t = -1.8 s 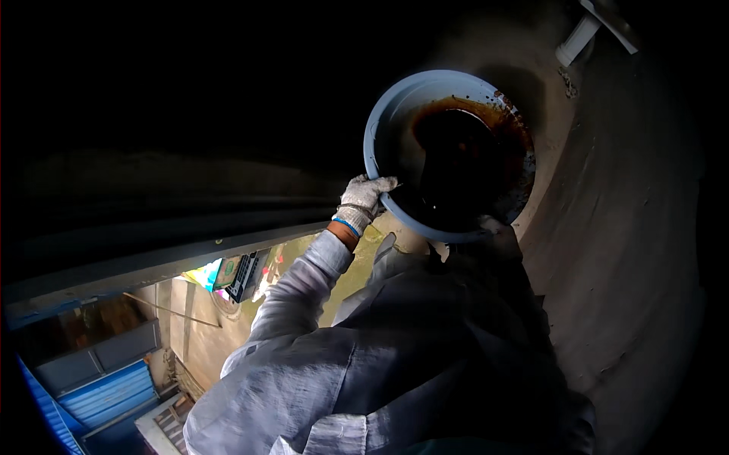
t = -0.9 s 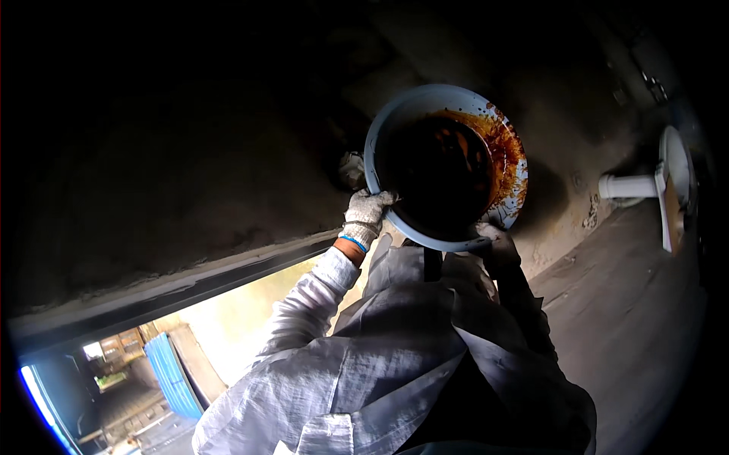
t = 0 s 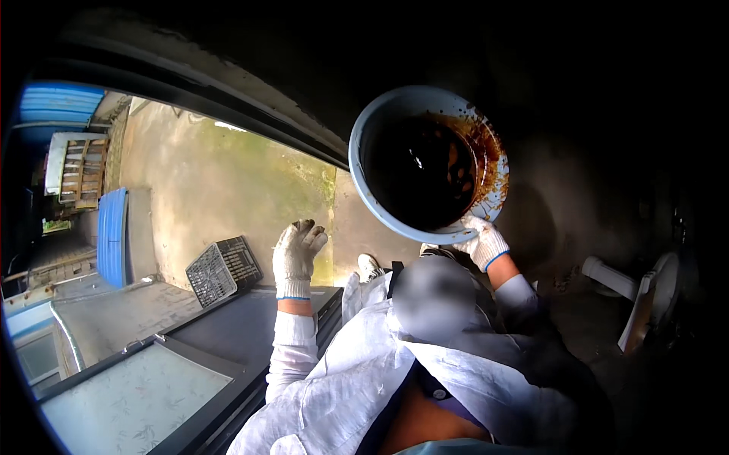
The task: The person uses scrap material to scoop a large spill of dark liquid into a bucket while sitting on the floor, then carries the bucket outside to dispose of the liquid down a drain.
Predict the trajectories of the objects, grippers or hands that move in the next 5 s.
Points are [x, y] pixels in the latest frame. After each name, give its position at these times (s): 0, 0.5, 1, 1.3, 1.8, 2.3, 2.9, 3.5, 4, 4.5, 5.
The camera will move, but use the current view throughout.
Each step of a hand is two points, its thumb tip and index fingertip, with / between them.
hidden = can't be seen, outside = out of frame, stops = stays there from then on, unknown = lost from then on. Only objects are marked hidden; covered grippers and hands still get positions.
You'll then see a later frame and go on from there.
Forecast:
light blue plastic basin: [428, 165] [417, 193] [408, 209] [410, 209] [403, 220] [383, 237] [394, 220] [391, 199] [298, 192] [220, 159] [201, 134]
left hand: [290, 227]/[301, 222] [263, 248]/[268, 242] [252, 264]/[253, 253] [156, 318]/[146, 302] outside outside [520, 386]/[533, 417] [392, 266]/[374, 262] [306, 241]/[301, 236] [237, 210]/[230, 208] [200, 175]/[196, 173]
right hand: [467, 216]/[462, 216] [458, 242]/[449, 241] [447, 250]/[439, 245] [449, 254]/[442, 249] [447, 264]/[442, 253] [437, 244]/[429, 238] [442, 219]/[437, 218] [427, 196]/[424, 197] [347, 185]/[350, 185] [259, 148]/[265, 150] [291, 83]/[298, 81]

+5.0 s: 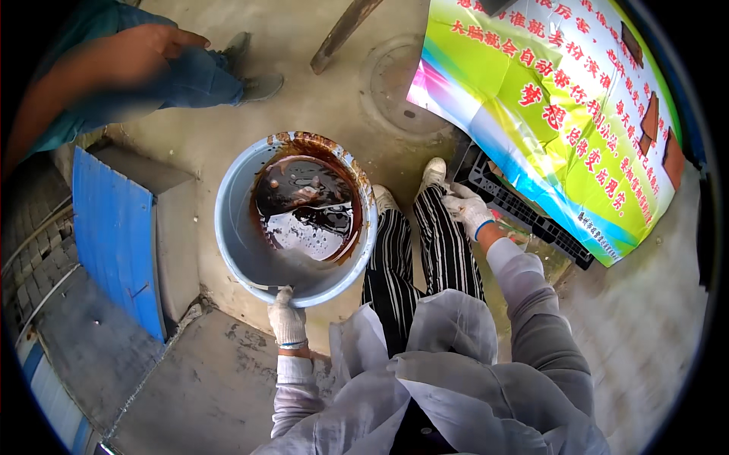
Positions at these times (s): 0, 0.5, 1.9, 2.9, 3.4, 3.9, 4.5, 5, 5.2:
light blue plastic basin: [296, 218] [308, 180] [326, 167] [360, 165] [382, 148] [383, 144] [385, 144] [384, 151] [387, 155]
colorful banner with red Chinese lettering: [560, 117] [560, 117] [538, 126] [597, 112] [600, 116] [604, 115] stops
left hand: [288, 291]/[281, 279] [298, 234]/[293, 228] [313, 215]/[310, 209] [338, 207]/[332, 199] [362, 180]/[354, 173] [363, 174]/[356, 168] [366, 170]/[360, 166] [364, 173]/[357, 169] [369, 178]/[362, 173]
right hand: [446, 200]/[450, 188] [475, 151]/[473, 153] [465, 142]/[461, 144] [532, 56]/[528, 56] [537, 56]/[531, 55] [537, 55]/[531, 54] [538, 57]/[531, 56] [533, 52]/[526, 50] [531, 52]/[524, 51]

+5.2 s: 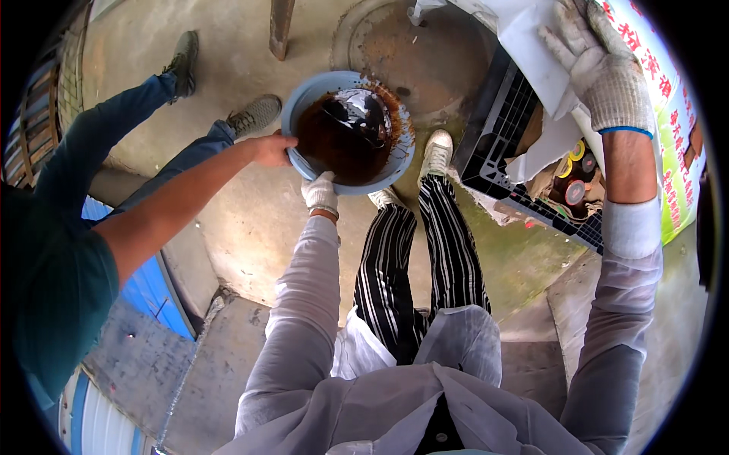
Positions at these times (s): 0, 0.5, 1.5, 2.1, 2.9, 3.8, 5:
light blue plastic basin: [347, 133] [356, 138] [368, 136] [377, 130] [381, 136] [388, 141] [396, 140]
colorful banner with red Chinese lettering: [653, 97] [649, 107] [654, 118] [623, 123] [560, 105] stops
left hand: [331, 172]/[322, 165] [348, 178]/[332, 169] [370, 177]/[334, 181] [380, 167]/[343, 171] [377, 170]/[356, 170] [378, 171]/[358, 169] [337, 301]/[329, 297]
right hand: [600, 12]/[583, 2] [590, 6]/outside [590, 6]/outside [507, 105]/[492, 81] [449, 180]/[431, 146] [423, 173]/[419, 168] [433, 170]/[429, 159]

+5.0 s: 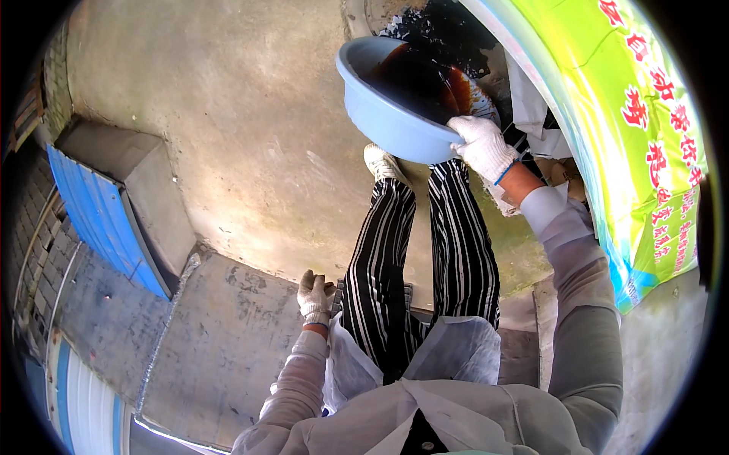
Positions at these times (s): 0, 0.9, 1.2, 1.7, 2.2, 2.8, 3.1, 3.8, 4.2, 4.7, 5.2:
light blue plastic basin: [415, 100] [413, 84] [419, 79] [409, 90] [406, 98] [408, 102] [413, 102] [405, 101] [402, 87] [362, 102] [313, 136]
left hand: [320, 277]/[311, 270] [320, 284]/[312, 278] [319, 286]/[310, 279] [314, 287]/[307, 280] [314, 288]/[304, 280] [306, 227]/[295, 209] [322, 182]/[320, 160] [376, 121]/[366, 130] [363, 121]/[352, 120] [322, 142]/[314, 141] [274, 177]/[266, 171]
right hand: [455, 145]/[453, 131] [470, 118]/[469, 96] [479, 113]/[475, 90] [475, 125]/[469, 100] [473, 134]/[469, 111] [474, 141]/[472, 121] [475, 142]/[474, 120] [454, 160]/[450, 154] [515, 109]/[537, 71] [526, 103]/[530, 84] [500, 227]/[498, 202]

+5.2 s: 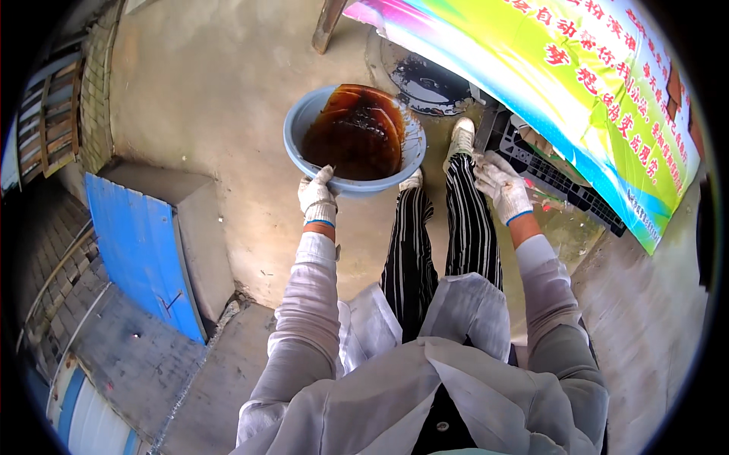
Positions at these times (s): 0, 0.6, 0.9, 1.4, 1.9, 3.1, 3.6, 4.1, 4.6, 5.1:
light blue plastic basin: [354, 139] [490, 239] [585, 314] [594, 369] [590, 384] [664, 341] [688, 316] hidden hidden hidden
left hand: [328, 170]/[321, 168] [423, 269]/[419, 260] [582, 320]/[591, 305] [611, 354]/[615, 347] [605, 374]/[607, 370] [673, 331]/[673, 328] unknown
right hand: [493, 167]/[487, 157] [517, 319]/[516, 306] [513, 377]/[512, 368] [505, 389]/[504, 382] [492, 391]/[489, 383] [615, 379]/[615, 378] [659, 360]/[657, 358] unknown

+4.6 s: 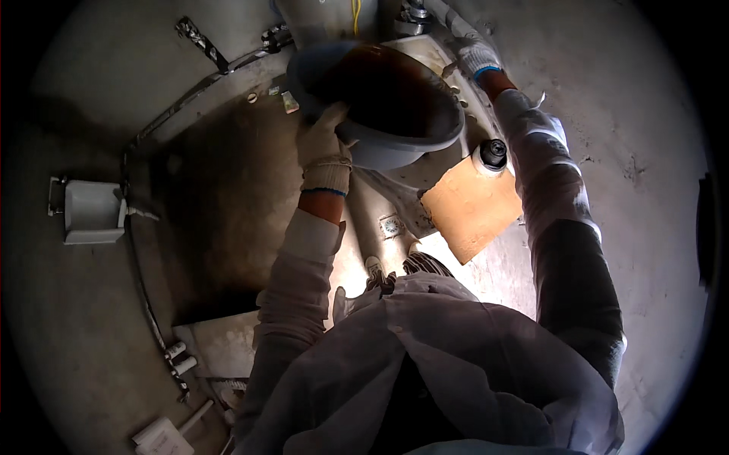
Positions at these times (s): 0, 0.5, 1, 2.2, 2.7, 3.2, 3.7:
light blue plastic basin: [377, 104] [518, 118] [540, 125] [550, 126] stops
chrome faucet handle: [469, 45] [553, 88] [575, 98] [578, 100] [579, 100] [586, 104] [596, 114]
left hand: [342, 104]/[325, 102] [507, 112]/[486, 104] [532, 119]/[514, 113] [547, 127]/[523, 120] [546, 126]/[524, 122] [545, 128]/[526, 124] [546, 128]/[529, 125]
right hand: [451, 51]/[455, 43] [535, 93]/[537, 89] [564, 105]/[563, 101] [570, 113]/[567, 102] [570, 114]/[566, 106] [568, 114]/[566, 108] [589, 144]/[581, 150]

